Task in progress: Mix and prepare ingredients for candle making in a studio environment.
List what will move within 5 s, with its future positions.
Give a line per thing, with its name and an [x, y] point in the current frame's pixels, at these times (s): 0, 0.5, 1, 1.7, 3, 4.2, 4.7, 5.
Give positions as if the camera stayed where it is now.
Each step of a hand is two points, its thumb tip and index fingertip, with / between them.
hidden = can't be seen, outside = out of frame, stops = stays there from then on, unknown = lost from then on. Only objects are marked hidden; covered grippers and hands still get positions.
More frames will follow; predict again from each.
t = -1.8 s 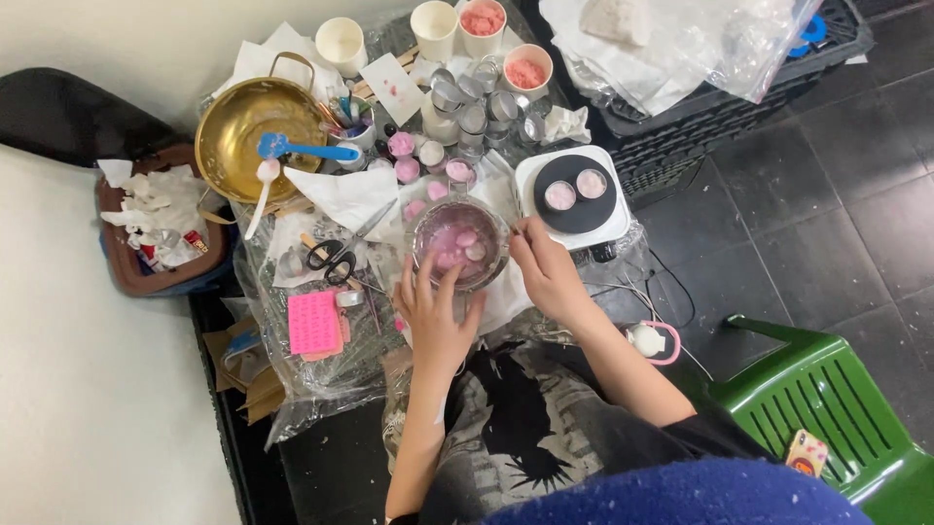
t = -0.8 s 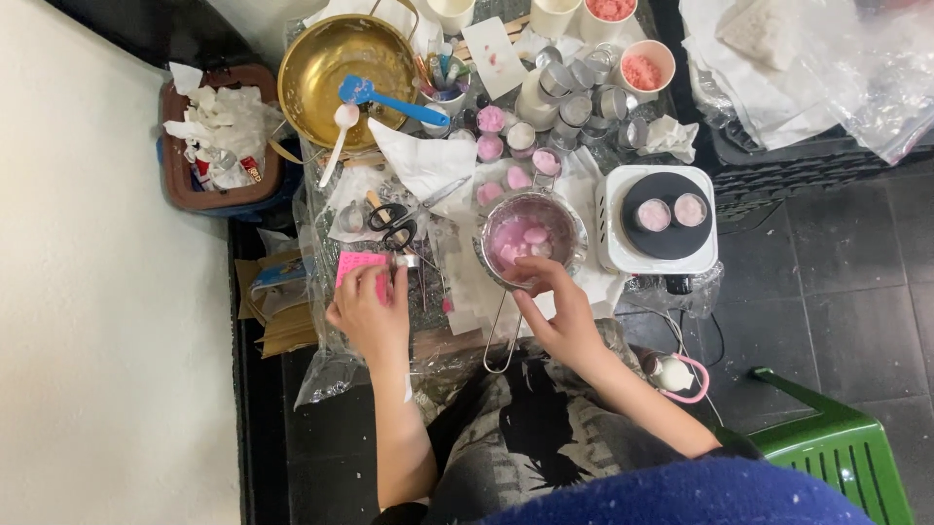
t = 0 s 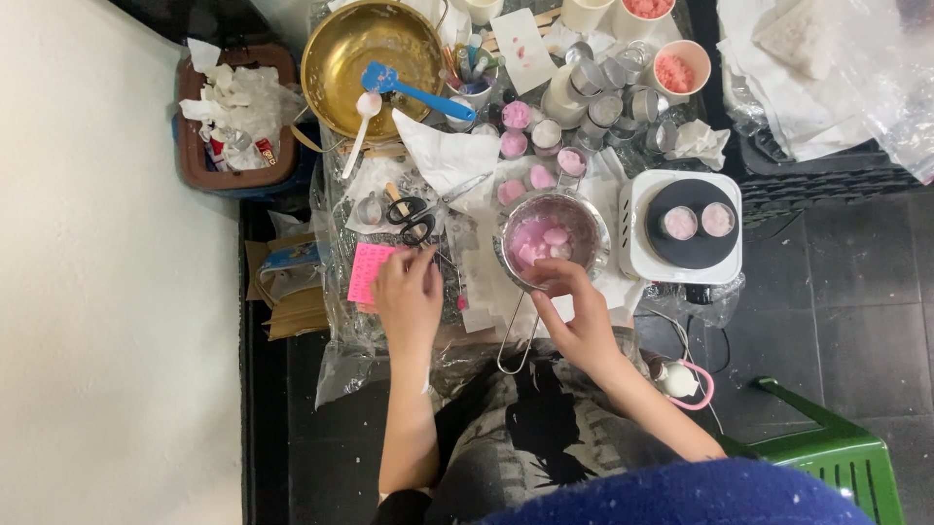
steel melting pot with wire handle: [550, 241] [550, 241] [550, 241] [555, 238] [557, 246] [554, 219] stops
small metal spoon: hidden hidden hidden [621, 241] [592, 265] [569, 242] stops
left hand: [436, 268]/[430, 252] [444, 266]/[450, 254] [528, 312]/[533, 302] [525, 313]/[503, 291] [552, 316]/[543, 305] [549, 315]/[543, 298] [556, 313]/[565, 299] [551, 290]/[547, 283]
right hand: [535, 295]/[543, 265] [543, 299]/[547, 269] [552, 288]/[528, 273] [644, 263]/[635, 244] [607, 289]/[606, 289] [588, 253]/[591, 254] [590, 261]/[595, 266] [594, 258]/[601, 266]

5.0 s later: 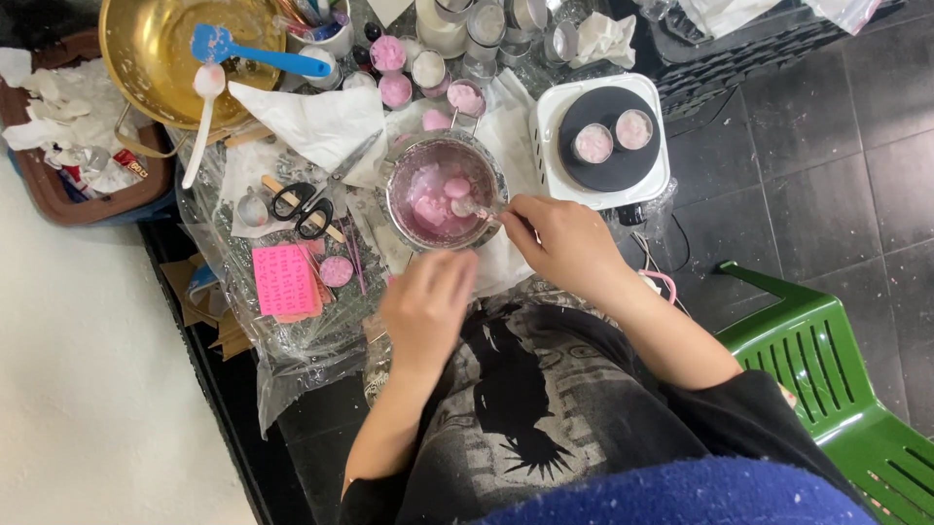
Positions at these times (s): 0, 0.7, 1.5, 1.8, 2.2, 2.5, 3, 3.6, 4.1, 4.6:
left hand: [471, 262]/[464, 256] [512, 289]/[507, 266] [493, 282]/[492, 270] [493, 282]/[499, 262] [492, 289]/[498, 273] [489, 301]/[495, 286] [495, 278]/[496, 252] [497, 277]/[487, 268] [499, 290]/[499, 283] [434, 244]/[404, 229]
right hand: [504, 220]/[516, 225] [503, 220]/[512, 221] [503, 223]/[513, 224] [503, 224]/[512, 225] [502, 225]/[512, 225] [501, 224]/[511, 223] [502, 226]/[510, 225] [501, 226]/[510, 226] [500, 228]/[509, 227] [508, 217]/[514, 203]

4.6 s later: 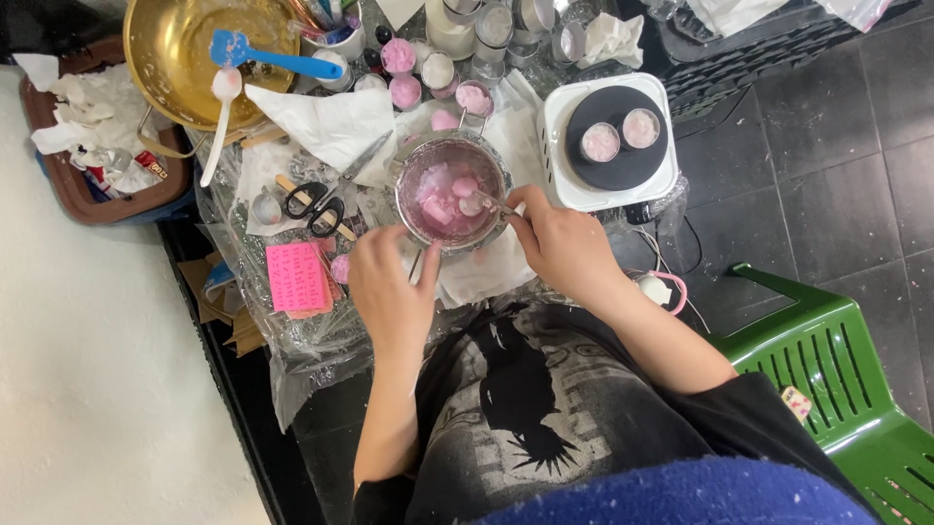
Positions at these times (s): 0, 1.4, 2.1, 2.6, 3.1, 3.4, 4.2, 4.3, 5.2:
steel melting pot with wire handle: [451, 193] [459, 188] [468, 197] [469, 203] [466, 204] [467, 201] [449, 212] [446, 213] [440, 221]
small metal spoon: [495, 204] [490, 229] [498, 229] hidden hidden hidden [473, 225] [475, 225] [415, 168]
left hand: [438, 245]/[410, 230] [511, 251]/[509, 234] [499, 270]/[502, 260] [510, 268]/[513, 260] [512, 270]/[503, 245] [533, 276]/[514, 259] [444, 285]/[437, 275] [435, 288]/[419, 269] [487, 279]/[380, 160]
right hand: [511, 219]/[517, 205] [508, 232]/[507, 247] [517, 230]/[516, 220] [537, 237]/[523, 226] [508, 271]/[510, 250] [497, 257]/[498, 253] [461, 232]/[495, 222] [460, 233]/[499, 220] [454, 176]/[442, 169]

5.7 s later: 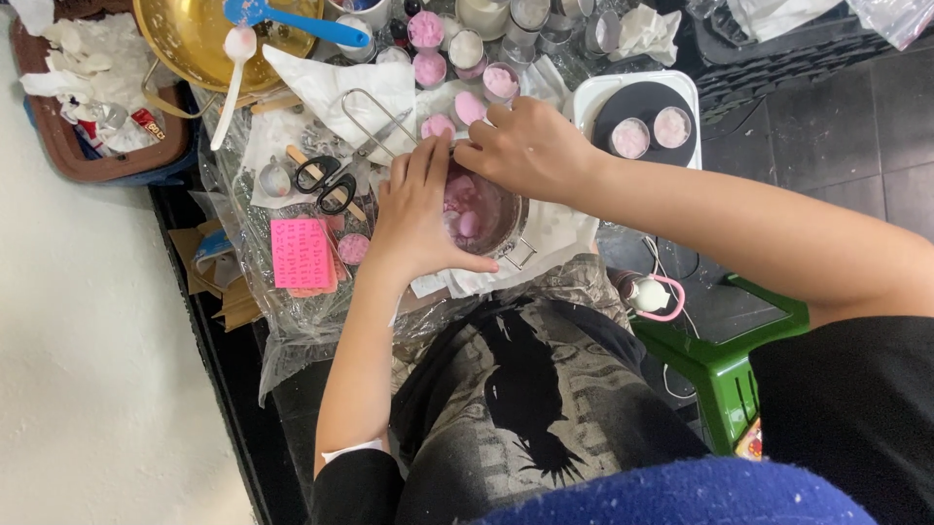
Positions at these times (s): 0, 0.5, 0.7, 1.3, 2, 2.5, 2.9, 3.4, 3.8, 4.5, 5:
left hand: [490, 273]/[438, 129] [487, 270]/[451, 137] [486, 269]/[450, 137] [486, 273]/[449, 141] [492, 274]/[443, 144] [494, 275]/[440, 143] [501, 273]/[438, 145] [513, 256]/[424, 150] [526, 233]/[408, 163] [486, 260]/[439, 208] [490, 251]/[481, 228]
right hand: [490, 160]/[479, 147] [489, 163]/[479, 148] [486, 165]/[477, 149] [496, 165]/[489, 156] [515, 173]/[506, 163] [516, 151]/[493, 145] [515, 176]/[513, 168] [523, 182]/[528, 181] [537, 206]/[528, 202] [505, 222]/[535, 200] [507, 213]/[528, 192]

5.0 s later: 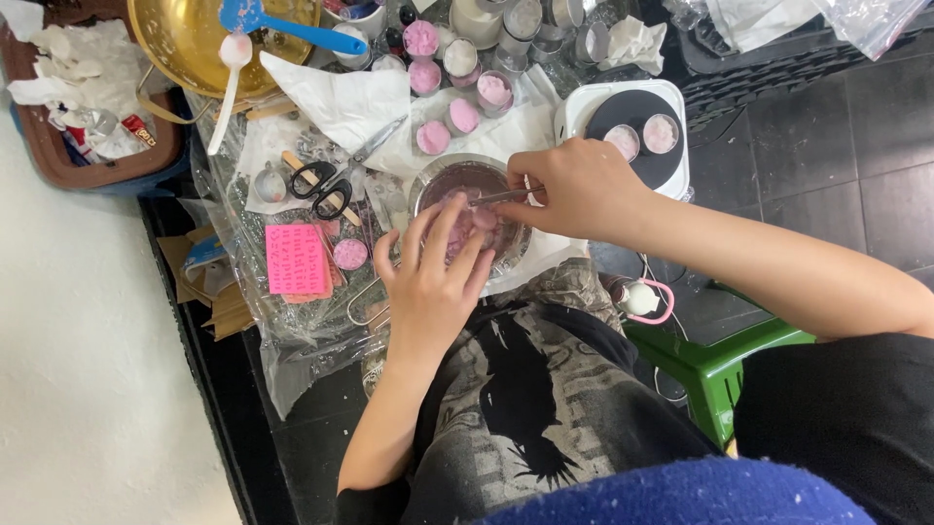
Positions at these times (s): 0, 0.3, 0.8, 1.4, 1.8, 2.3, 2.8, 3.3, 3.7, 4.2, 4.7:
steel melting pot with wire handle: [468, 214] [468, 214] [468, 214] [468, 214] [475, 215] [477, 218] [482, 215] [491, 205] [484, 220] stops
small metal spoon: [499, 197] [504, 210] [488, 204] [517, 176] [523, 182] hidden hidden hidden [510, 230] [520, 235] [519, 238]
left hand: [486, 251]/[478, 228] [481, 229]/[461, 203] [492, 226]/[477, 210] [485, 246]/[454, 220] [507, 278]/[416, 169] [510, 285]/[430, 172] [519, 280]/[422, 175] [531, 265]/[424, 170] [525, 285]/[429, 188] [510, 247]/[503, 233] [504, 247]/[498, 233]
right hand: [504, 213]/[524, 193] [503, 228]/[521, 207] [509, 201]/[509, 208] [533, 176]/[529, 166] [542, 178]/[542, 169] [547, 190]/[527, 177] [548, 224]/[549, 224] [534, 258]/[531, 240] [530, 229]/[539, 219] [540, 230]/[539, 225] [551, 243]/[547, 233]

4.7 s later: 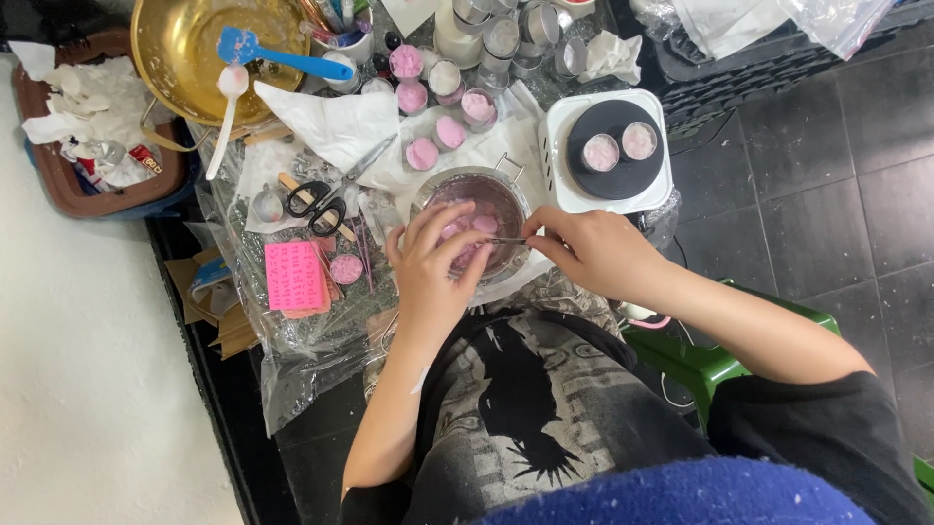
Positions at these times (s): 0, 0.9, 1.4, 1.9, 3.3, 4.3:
steel melting pot with wire handle: [470, 226] [471, 221] [472, 223] [473, 216] [475, 209] [480, 209]
small metal spoon: [504, 241] [533, 221] [526, 237] [537, 229] [530, 233] [517, 255]
left hand: [490, 250]/[483, 238] [507, 284]/[420, 188] [513, 286]/[414, 189] [513, 283]/[412, 188] [516, 273]/[416, 182] [519, 277]/[427, 189]
right hand: [534, 244]/[530, 234] [566, 234]/[551, 222] [562, 245]/[545, 243] [562, 240]/[558, 233] [557, 247]/[551, 240] [533, 258]/[532, 274]

